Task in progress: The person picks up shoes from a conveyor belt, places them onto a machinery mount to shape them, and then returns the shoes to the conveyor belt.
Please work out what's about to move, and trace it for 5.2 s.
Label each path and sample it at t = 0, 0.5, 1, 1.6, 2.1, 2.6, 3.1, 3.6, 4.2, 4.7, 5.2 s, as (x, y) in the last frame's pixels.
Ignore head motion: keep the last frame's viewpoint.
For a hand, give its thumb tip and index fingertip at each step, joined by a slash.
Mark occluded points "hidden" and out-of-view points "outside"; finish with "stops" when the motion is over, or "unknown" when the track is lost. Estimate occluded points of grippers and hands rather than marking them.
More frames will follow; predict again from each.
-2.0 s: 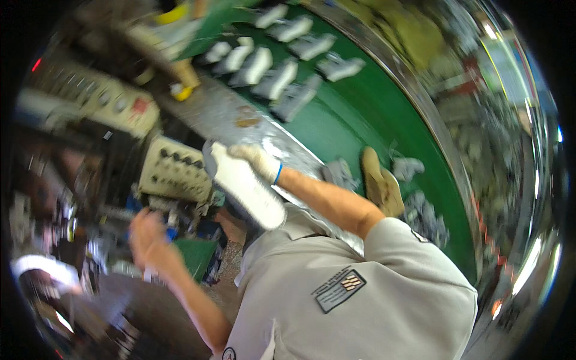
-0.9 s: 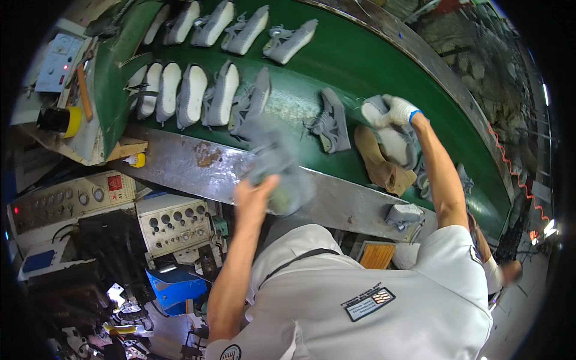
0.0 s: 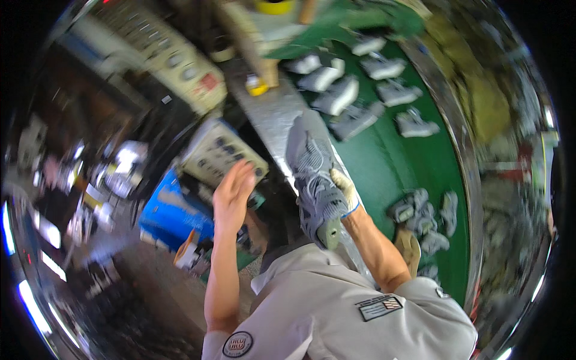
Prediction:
gray sneaker on a last: (315, 178) (171, 210) (150, 199) (154, 198) (151, 201) (132, 225) (132, 225) (132, 225) hidden hidden hidden
gray sneaker on a last: (417, 125) (417, 125) (417, 125) (417, 125) (417, 125) (417, 125) (418, 134) (367, 164) (130, 244) (116, 221) (117, 220)
left hand: (250, 176)/(249, 166) (134, 220)/(132, 214) (134, 219)/(141, 208) (144, 215)/(143, 204) (136, 218)/(149, 213) (146, 227)/(135, 226) (133, 227)/(121, 226) (148, 231)/(129, 230) (131, 225)/(133, 213) (122, 214)/(122, 208) (133, 217)/(143, 205)
right hand: (332, 172)/(318, 169) (148, 205)/(149, 200) (134, 195)/(137, 190) (141, 194)/(144, 200) (139, 197)/(142, 201) (341, 162)/(339, 163) (412, 130)/(414, 142) (375, 168)/(363, 158) (153, 211)/(154, 201) (135, 197)/(135, 192) (142, 196)/(144, 195)

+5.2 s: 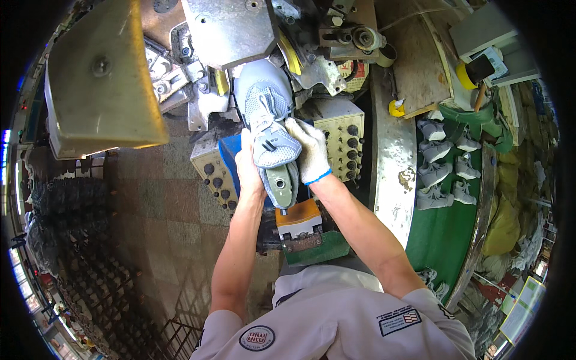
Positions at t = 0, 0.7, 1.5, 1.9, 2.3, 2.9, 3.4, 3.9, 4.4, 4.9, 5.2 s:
gray sneaker on a last: hidden hidden (251, 231) (388, 234) (432, 254) (453, 259) hidden hidden hidden hidden hidden
gray sneaker on a last: (269, 130) (270, 134) (269, 156) (269, 156) (254, 142) (275, 191) (275, 191) hidden hidden hidden (267, 205)
gray sneaker on a last: (435, 198) (435, 198) (435, 198) (435, 198) (435, 198) (440, 216) (322, 172) (270, 133) (270, 133) (271, 135) (269, 152)
left hand: (242, 134)/(265, 131) (251, 150)/(259, 149) (256, 245)/(246, 231) (313, 231)/(313, 232) (259, 154)/(223, 149) (280, 184)/(274, 175) (275, 142)/(274, 136) (242, 131)/(243, 123) (243, 134)/(264, 128) (240, 142)/(260, 138) (279, 211)/(260, 208)
right hand: (288, 124)/(281, 123) (304, 123)/(299, 117) (389, 194)/(382, 178) (397, 201)/(379, 192) (435, 223)/(441, 230) (442, 228)/(434, 216) (345, 157)/(332, 146) (290, 120)/(283, 113) (290, 121)/(279, 128) (296, 123)/(291, 123) (390, 173)/(381, 164)

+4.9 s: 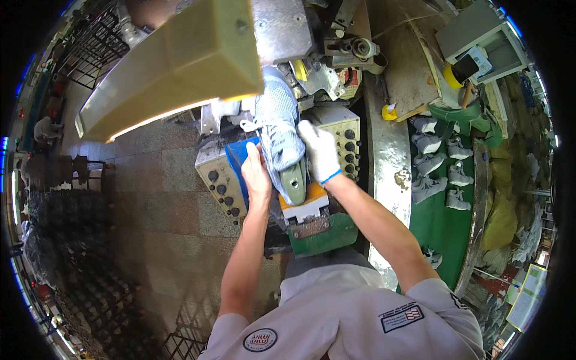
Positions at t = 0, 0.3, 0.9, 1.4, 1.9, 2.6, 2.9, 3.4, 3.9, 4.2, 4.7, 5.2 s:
gray sneaker on a last: hidden (272, 208) (273, 218) (446, 232) (463, 235) stops
gray sneaker on a last: (281, 135) (280, 150) (280, 150) (280, 150) (244, 142) hidden hidden hidden hidden hidden (270, 203) (256, 244)
gray sneaker on a last: (429, 188) (429, 188) (429, 188) (429, 188) (418, 191) (377, 189) (318, 170) (273, 137) (277, 139) (280, 141) (285, 141) (285, 141)
left hand: (248, 145)/(265, 142) (283, 215)/(264, 214) (289, 225)/(277, 216) (364, 243)/(347, 217) (249, 153)/(224, 148) (363, 155)/(354, 148) (289, 149)/(284, 144) (259, 139)/(264, 133) (267, 142)/(275, 137) (262, 141)/(275, 138) (291, 195)/(280, 191) (255, 235)/(248, 223)
right hand: (301, 126)/(295, 127) (388, 169)/(379, 162) (382, 182)/(377, 167) (407, 201)/(398, 166) (421, 195)/(420, 203) (401, 184)/(384, 177) (350, 153)/(331, 146) (298, 118)/(289, 114) (299, 123)/(288, 128) (300, 120)/(290, 127) (377, 155)/(354, 149) (375, 185)/(359, 172)

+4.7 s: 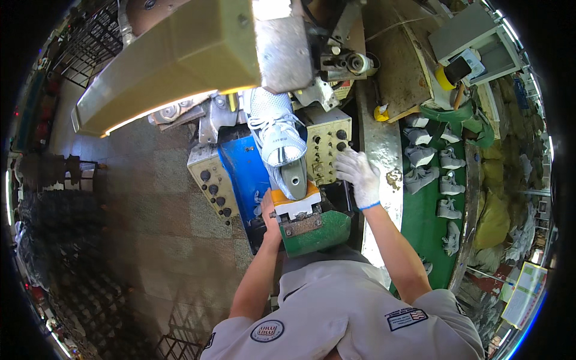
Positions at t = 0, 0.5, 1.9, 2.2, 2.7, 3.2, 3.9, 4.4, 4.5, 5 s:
gray sneaker on a last: (264, 202) (251, 239) (416, 250) stops
gray sneaker on a last: (280, 139) (280, 139) (225, 162) hidden hidden hidden hidden (278, 199) (277, 199) (268, 219)
gray sneaker on a last: (448, 210) (448, 210) (456, 216) (419, 198) (313, 155) (281, 129) (281, 130) (281, 141) stops
left hand: (286, 195)/(274, 190) (251, 230)/(243, 218) (220, 166)/(208, 168) (350, 161)/(342, 148) (268, 140)/(264, 130) (252, 133)/(265, 132) (254, 131)/(272, 133) (280, 212)/(268, 197) (282, 211)/(268, 200) (283, 256)/(255, 242)
right hand: (372, 158)/(350, 152) (370, 186)/(355, 173) (449, 229)/(444, 221) (418, 198)/(409, 190) (330, 144)/(318, 128) (295, 122)/(286, 118) (294, 123)/(285, 128) (379, 175)/(372, 168) (377, 176)/(370, 168) (305, 230)/(299, 191)

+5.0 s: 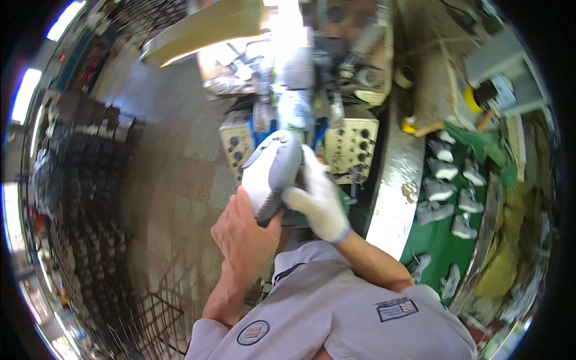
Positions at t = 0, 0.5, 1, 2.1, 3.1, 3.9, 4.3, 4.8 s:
gray sneaker on a last: (271, 175) (414, 256) (448, 267) stops
gray sneaker on a last: (294, 110) (290, 113) (251, 109) hidden hidden (283, 188) (275, 207) (420, 253)
gray sneaker on a last: (434, 212) (434, 212) (432, 216) (301, 101) (299, 107) (296, 118) (296, 118) (262, 108)
left hand: (277, 213)/(254, 191) (296, 132)/(276, 122) (246, 142)/(237, 129) (268, 97)/(264, 87) (286, 137)/(288, 140) (281, 201)/(274, 185) (258, 221)/(269, 205) (273, 124)/(251, 115)
right hand: (297, 184)/(302, 155) (439, 229)/(432, 237) (429, 217)/(426, 216) (313, 101)/(310, 90) (327, 114)/(325, 109) (383, 176)/(379, 167) (364, 189)/(341, 165) (431, 228)/(425, 238)

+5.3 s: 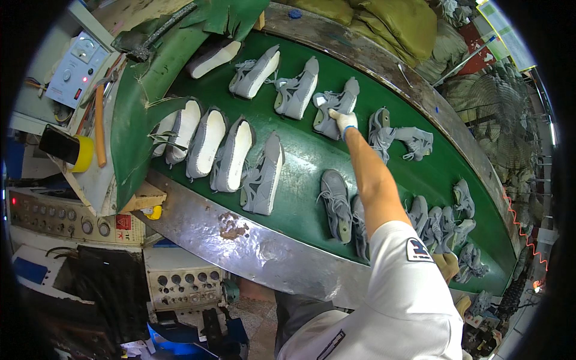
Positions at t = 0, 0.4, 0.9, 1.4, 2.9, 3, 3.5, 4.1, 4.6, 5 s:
gray sneaker on a last: outside outside hidden hidden (222, 321) (222, 320) outside (364, 209) (389, 196) (389, 196)
gray sneaker on a last: (335, 110) (271, 243) outside outside outside outside outside outside outside hidden
gray sneaker on a last: (263, 175) (263, 175) (263, 175) (263, 175) (263, 175) (263, 175) (263, 175) (263, 175) (280, 188) (202, 339)
left hand: outside (166, 355)/(163, 350) outside outside (225, 327)/(231, 325) (225, 325)/(230, 324) outside outside outside (161, 358)/(155, 343)
right hand: (330, 110)/(345, 112) (292, 235)/(271, 230) (163, 356)/(161, 347) (137, 359)/(133, 351) (174, 339)/(174, 324) (175, 340)/(174, 326) outside (359, 198)/(370, 196) (279, 185)/(287, 174) (201, 317)/(192, 321)

